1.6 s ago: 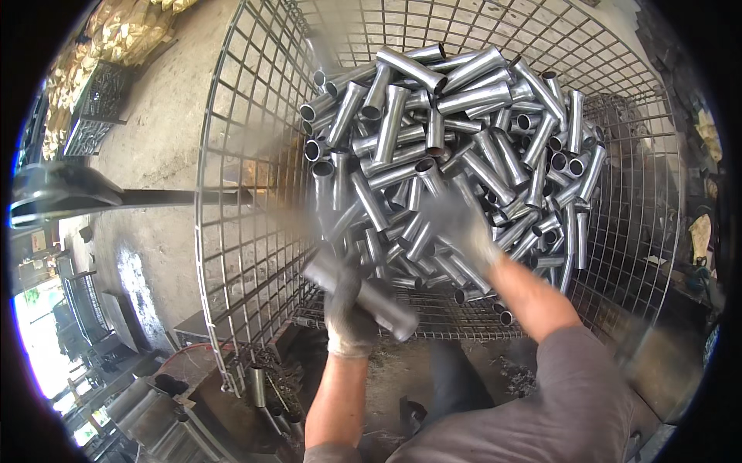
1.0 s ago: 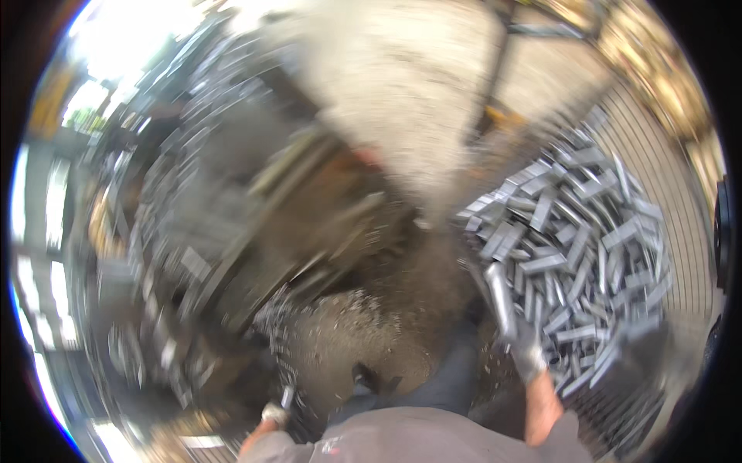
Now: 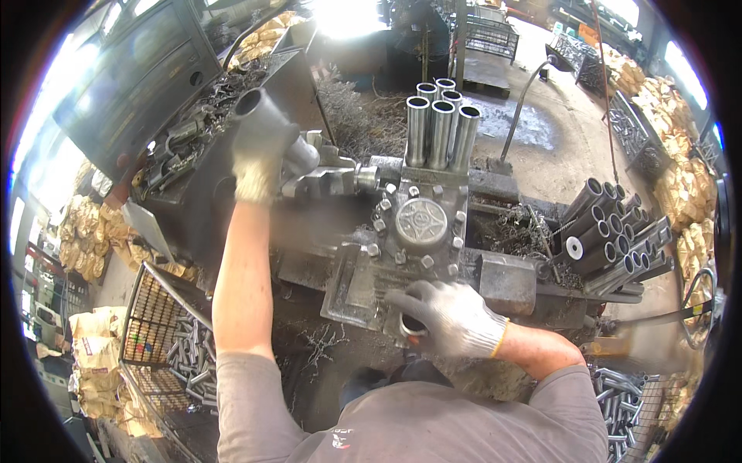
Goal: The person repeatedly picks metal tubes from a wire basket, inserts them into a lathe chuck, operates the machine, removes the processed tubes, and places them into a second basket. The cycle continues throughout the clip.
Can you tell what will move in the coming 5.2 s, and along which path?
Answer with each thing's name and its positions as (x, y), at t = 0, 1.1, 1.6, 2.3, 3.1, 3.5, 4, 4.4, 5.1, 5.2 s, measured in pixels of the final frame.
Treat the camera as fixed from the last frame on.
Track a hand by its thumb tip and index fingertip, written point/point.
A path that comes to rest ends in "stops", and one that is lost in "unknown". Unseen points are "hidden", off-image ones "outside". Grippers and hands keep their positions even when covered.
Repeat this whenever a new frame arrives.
flared steel tube: (274, 130) (349, 265) (349, 265) (349, 265) (333, 247) (285, 291) (291, 270) (272, 169) (368, 181) (360, 178)
flared steel tube: (362, 177) (354, 176) (391, 158) (335, 308) (533, 249) (531, 256) stops
split clamping sleeve half: hidden hidden (398, 163) (350, 300) (350, 300) (344, 300) (308, 278) (298, 165) hidden hidden
split clamping sleeve half: hidden hidden hidden (332, 320) (341, 310) (283, 294) (277, 248) (273, 189) hidden hidden
left hand: (301, 134)/(286, 120) (309, 180)/(294, 153) (304, 162)/(289, 138) (321, 290)/(335, 286) (353, 254)/(335, 232) (262, 261)/(297, 260) (277, 262)/(306, 254) (222, 154)/(280, 120) (282, 304)/(287, 301) (272, 302)/(277, 301)
right hand: (416, 333)/(392, 295) (379, 198)/(384, 182) (428, 178)/(435, 153) (340, 348)/(350, 337) (499, 272)/(525, 253) (345, 327)/(352, 314) (294, 298)/(322, 290) (279, 216)/(307, 198) (387, 206)/(390, 189) (379, 204)/(384, 187)

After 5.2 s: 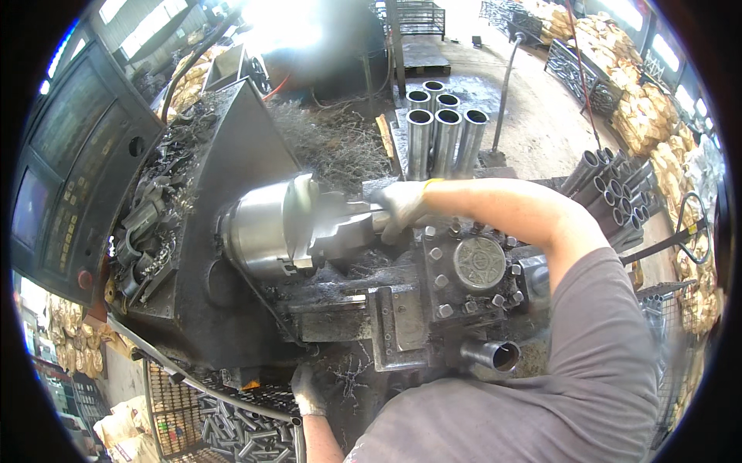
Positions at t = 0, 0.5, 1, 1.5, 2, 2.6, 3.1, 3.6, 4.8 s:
flared steel tube: (570, 257) (570, 257) (570, 257) (570, 257) (566, 250) outside outside hidden hidden
left hand: (305, 367)/(308, 362) (236, 390)/(251, 395) (230, 389)/(224, 388) (114, 225)/(104, 214) (383, 426)/(376, 420) outside outside outside unknown
right hand: (400, 241)/(394, 217) (390, 233)/(379, 202) (401, 225)/(397, 176) (599, 327)/(604, 312) (565, 263)/(578, 236) outside outside unknown

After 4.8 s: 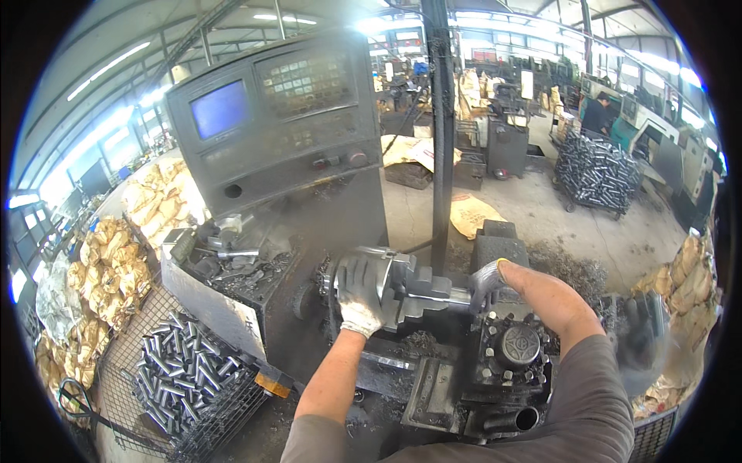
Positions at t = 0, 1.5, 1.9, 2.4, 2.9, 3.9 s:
flared steel tube: (511, 421) (511, 421) (511, 421) (376, 406) (425, 343) (440, 295)
flared steel tube: (457, 296) outside hidden hidden hidden hidden
split clamping sleeve half: hidden (399, 417) (403, 428) (367, 398) (407, 338) hidden
split clamping sleeve half: hidden (434, 404) (434, 404) (438, 397) (417, 327) hidden
left hand: (388, 292)/(371, 263) (397, 392)/(417, 399) (401, 402)/(420, 411) (375, 374)/(391, 385) (415, 361)/(421, 356) (260, 392)/(271, 401)
right hand: (467, 317)/(460, 304) outside (518, 441)/(541, 425) (429, 408)/(441, 393) (437, 370)/(448, 323) (458, 315)/(453, 294)

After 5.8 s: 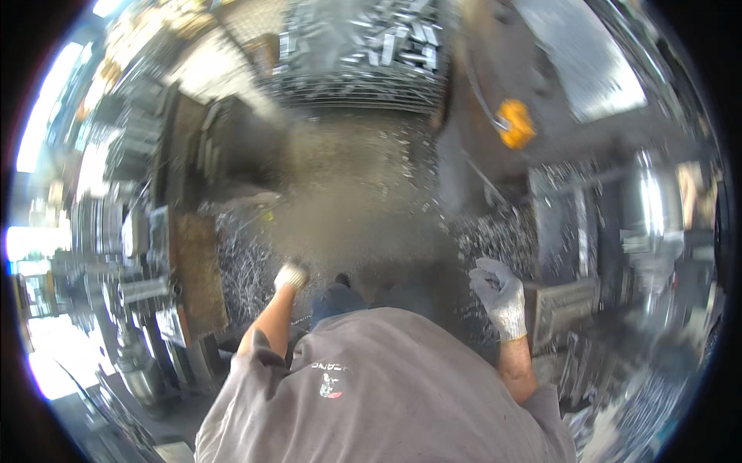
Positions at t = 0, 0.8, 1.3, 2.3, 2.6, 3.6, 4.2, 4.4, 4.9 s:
flared steel tube: hidden (126, 316) (126, 316) (126, 316) (126, 316) (105, 303) (174, 329) (179, 313) (145, 281)
flared steel tube: hidden (142, 283) (142, 283) (142, 283) (142, 283) (142, 283) (142, 283) (142, 283) (150, 321)
split clamping sleeve half: hidden hidden hidden hidden hidden (114, 284) (190, 312) (189, 317) (185, 312)
split clamping sleeve half: hidden hidden hidden hidden hidden (114, 290) (194, 327) (204, 335) (168, 334)
tangle of metal shavings: hidden hidden hidden (115, 296) (95, 313) hidden hidden hidden hidden
left hand: (306, 267)/(298, 263) (250, 423)/(261, 423) (255, 432)/(261, 432) (325, 349)/(332, 352) (216, 366)/(217, 365) (124, 349)/(119, 354) (180, 331)/(183, 322) (193, 344)/(192, 329) (167, 315)/(158, 326)
right hand: (476, 279)/(479, 264) (237, 237)/(238, 229) (112, 282)/(110, 284) (110, 296)/(106, 299) (101, 304)/(99, 304) (113, 280)/(106, 274) (201, 322)/(208, 310) (201, 310)/(200, 302) (169, 287)/(163, 275)

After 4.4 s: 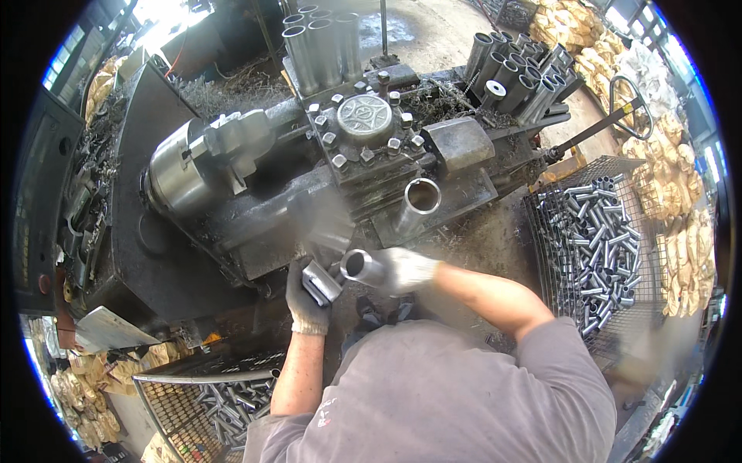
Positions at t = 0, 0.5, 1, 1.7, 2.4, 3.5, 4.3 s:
flared steel tube: (365, 269) (410, 204) (417, 201) (417, 201) (417, 201) (417, 201) (400, 44)
flared steel tube: (415, 208) (352, 252) (283, 294) (208, 187) (279, 118) stops
split clamping sleeve half: (328, 241) (332, 230) (335, 220) (207, 190) hidden hidden hidden
split clamping sleeve half: (321, 282) (324, 268) (277, 296) hidden hidden hidden hidden
left hand: (291, 263)/(312, 253) (355, 252)/(320, 235) (236, 284)/(272, 257) (203, 187)/(186, 167) (220, 309)/(235, 299) (206, 345)/(217, 337) (203, 365)/(220, 362)
right hand: (379, 291)/(376, 272) (392, 230)/(396, 201) (345, 242)/(349, 231) (265, 208)/(242, 150) (314, 126)/(317, 116) (306, 123)/(301, 96) (424, 51)/(418, 38)

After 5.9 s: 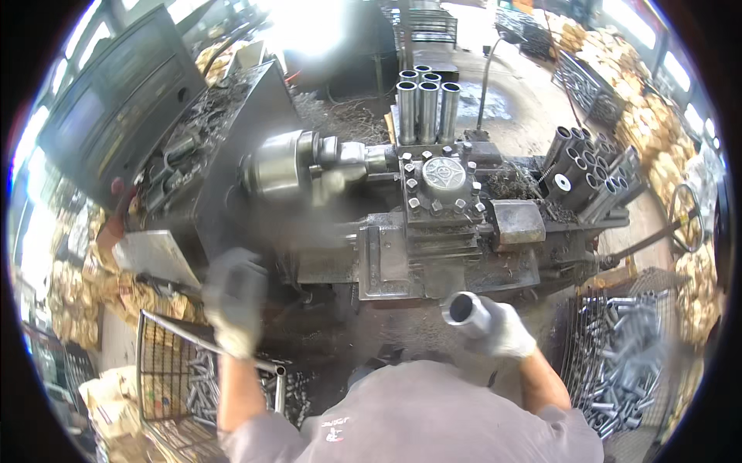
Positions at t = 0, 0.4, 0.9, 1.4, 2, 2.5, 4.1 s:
flared steel tube: (470, 315) (365, 386) outside outside outside stops
left hand: (219, 250)/(214, 235) (404, 388)/(382, 374) outside outside outside outside unknown
right hand: (468, 342)/(469, 307) (364, 413)/(348, 391) outside outside unknown

